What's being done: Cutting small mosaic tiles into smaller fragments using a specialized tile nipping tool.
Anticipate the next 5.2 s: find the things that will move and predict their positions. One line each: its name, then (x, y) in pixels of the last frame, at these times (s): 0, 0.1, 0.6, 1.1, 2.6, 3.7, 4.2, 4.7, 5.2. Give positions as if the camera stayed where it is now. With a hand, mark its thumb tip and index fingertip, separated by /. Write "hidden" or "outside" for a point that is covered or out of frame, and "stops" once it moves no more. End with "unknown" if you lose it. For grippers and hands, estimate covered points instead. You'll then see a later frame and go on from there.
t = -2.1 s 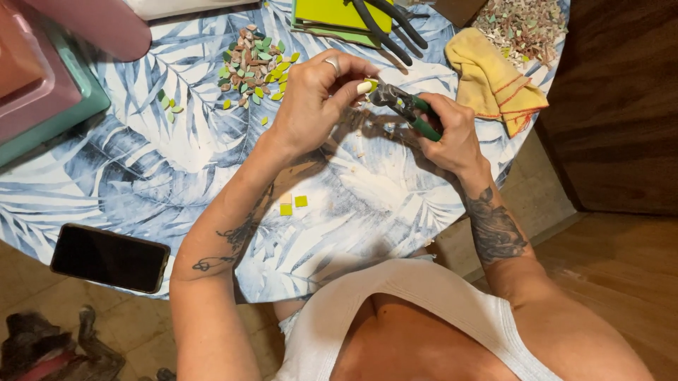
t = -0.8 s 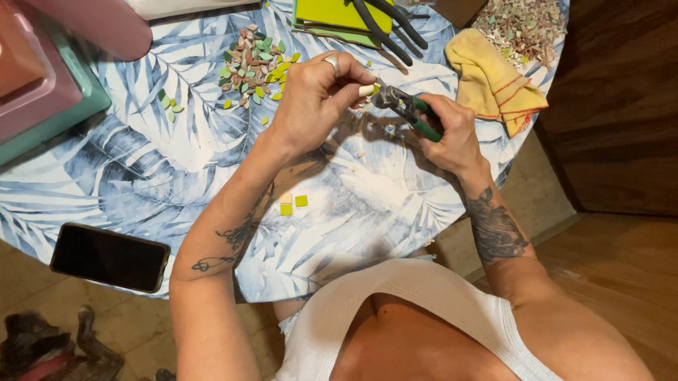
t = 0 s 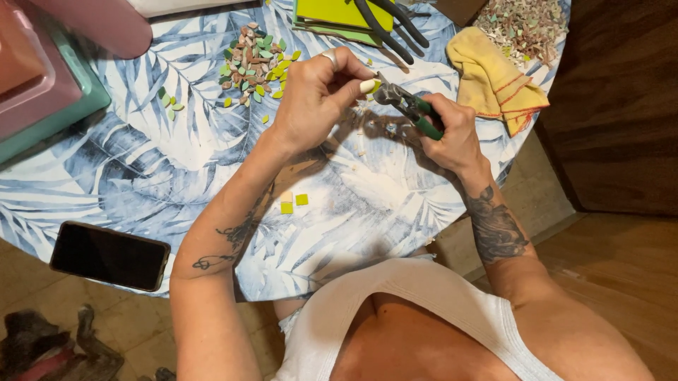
left hand: (371, 81)/(368, 83) (371, 80)/(363, 79) (373, 78)/(367, 79) (368, 77)/(369, 75) (370, 77)/(368, 76) (367, 75)/(371, 69) stops

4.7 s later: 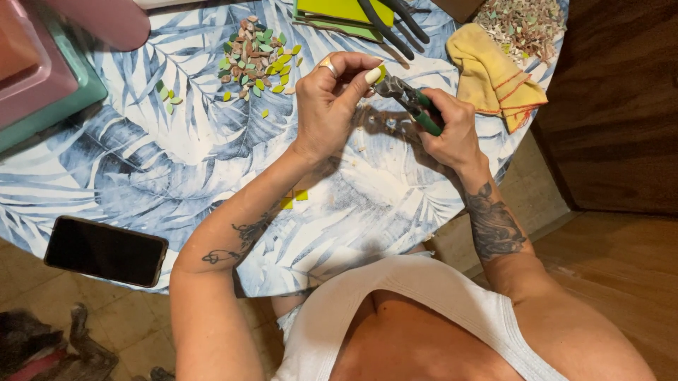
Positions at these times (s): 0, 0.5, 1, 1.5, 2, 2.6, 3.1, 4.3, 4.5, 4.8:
small lime-green tile: (380, 74) (381, 75) (373, 71) (364, 69) (371, 61) (376, 67) (380, 70) (378, 75) (376, 79) (373, 80)
left hand: (373, 72)/(375, 64) (376, 72)/(378, 64) (367, 67)/(380, 49) (362, 74)/(358, 65) (365, 63)/(364, 59) (370, 65)/(369, 64) (374, 70)/(373, 65) (361, 59)/(359, 77) (370, 78)/(364, 81) (364, 80)/(359, 88)

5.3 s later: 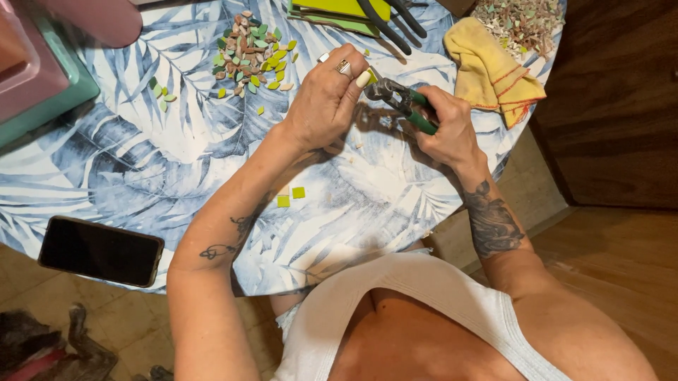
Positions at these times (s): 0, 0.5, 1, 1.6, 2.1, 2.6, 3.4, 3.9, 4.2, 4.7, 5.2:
left hand: (362, 75)/(356, 87) (362, 75)/(351, 89) (363, 73)/(355, 89) (360, 79)/(357, 86) (362, 79)/(358, 83) (362, 80)/(359, 86) (362, 82)/(357, 90) (350, 93)/(346, 87) (346, 98)/(349, 87) (357, 91)/(356, 81) (361, 86)/(361, 90)
right hand: (418, 119)/(413, 101) (418, 118)/(412, 101) (407, 115)/(415, 102) (414, 118)/(410, 92) (418, 117)/(413, 96) (419, 118)/(414, 95) (423, 120)/(417, 114) (418, 123)/(411, 96) (419, 123)/(411, 96) (417, 116)/(411, 98) (425, 123)/(418, 102)

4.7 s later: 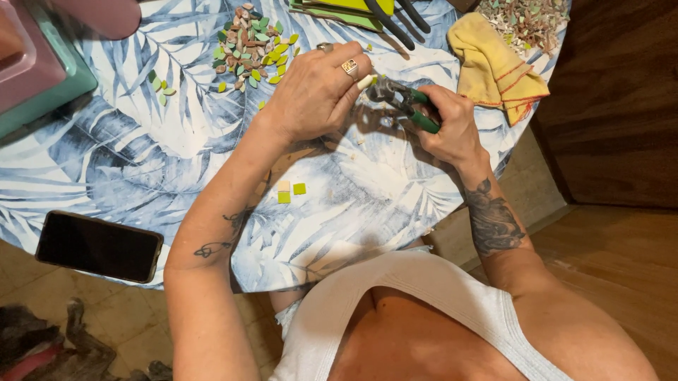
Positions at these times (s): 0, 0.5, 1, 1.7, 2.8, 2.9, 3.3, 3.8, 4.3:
left hand: (360, 87)/(359, 76) (365, 82)/(365, 85) (363, 81)/(362, 83) (361, 85)/(360, 86) (367, 82)/(357, 82) (369, 82)/(364, 80) (366, 82)/(361, 84) (351, 90)/(353, 85) (353, 90)/(355, 90)
right hand: (420, 112)/(415, 95) (428, 120)/(421, 99) (425, 117)/(419, 93) (426, 121)/(417, 89) (424, 119)/(417, 98) (427, 119)/(418, 99) (430, 115)/(422, 103) (426, 120)/(418, 91) (433, 118)/(423, 108)

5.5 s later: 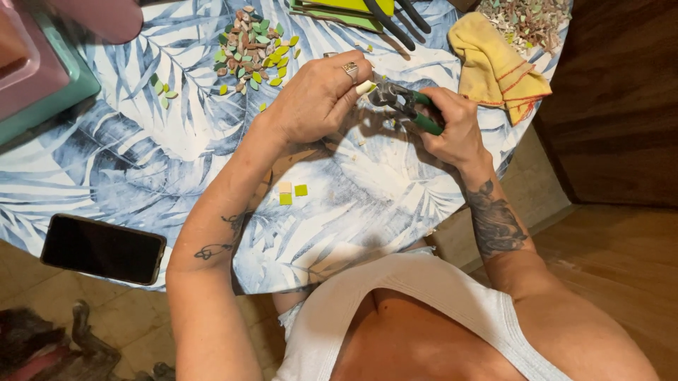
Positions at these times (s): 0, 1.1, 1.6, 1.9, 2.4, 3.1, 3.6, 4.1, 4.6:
green-handled tile nippers: (407, 103) (407, 103) (406, 103) (406, 104) (409, 106) (409, 101) (408, 100) (412, 102) (445, 83)
left hand: (353, 89)/(353, 90) (359, 90)/(356, 92) (353, 92)/(354, 92) (350, 93)/(354, 93) (350, 95)/(354, 93) (370, 79)/(360, 92) (368, 79)/(363, 91) (373, 79)/(362, 95) (375, 78)/(363, 83)
right hand: (427, 120)/(417, 96) (427, 120)/(417, 99) (427, 121)/(417, 97) (426, 117)/(417, 98) (427, 118)/(420, 108) (428, 122)/(418, 89) (427, 119)/(419, 93) (430, 117)/(426, 107) (429, 101)/(431, 93)

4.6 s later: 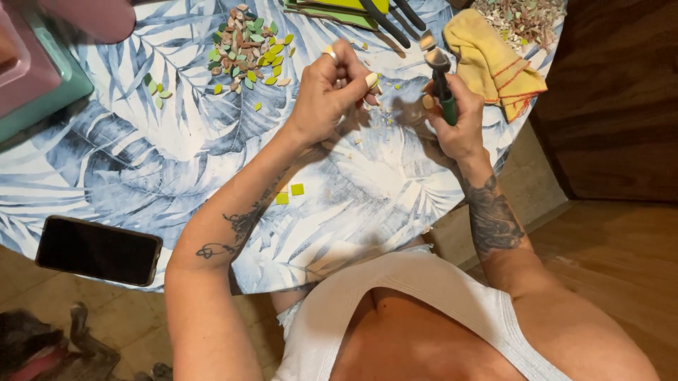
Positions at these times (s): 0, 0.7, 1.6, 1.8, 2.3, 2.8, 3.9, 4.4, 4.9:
green-handled tile nippers: (442, 80) (443, 78) (442, 77) (439, 78) (438, 76) (439, 74) (403, 59) (404, 67) (406, 71)
small lime-green tile: (376, 81) (379, 83) hidden hidden hidden (269, 84) stops
small lime-green tile: (297, 189) (297, 189) (297, 189) (297, 189) (297, 189) (299, 186) (365, 22) (378, 32) (380, 37)
left hand: (370, 76)/(358, 81) (366, 72)/(377, 69) (285, 46)/(283, 40) (255, 65)/(255, 63) (261, 84)/(254, 74) (301, 190)/(296, 180) (359, 28)/(355, 10) (367, 35)/(369, 26) (369, 38)/(371, 32)
right hand: (425, 99)/(427, 91) (423, 99)/(426, 87) (422, 101)/(423, 84) (419, 101)/(422, 85) (421, 100)/(422, 83) (420, 99)/(423, 81) (425, 82)/(420, 56) (411, 91)/(418, 63) (421, 97)/(417, 63)

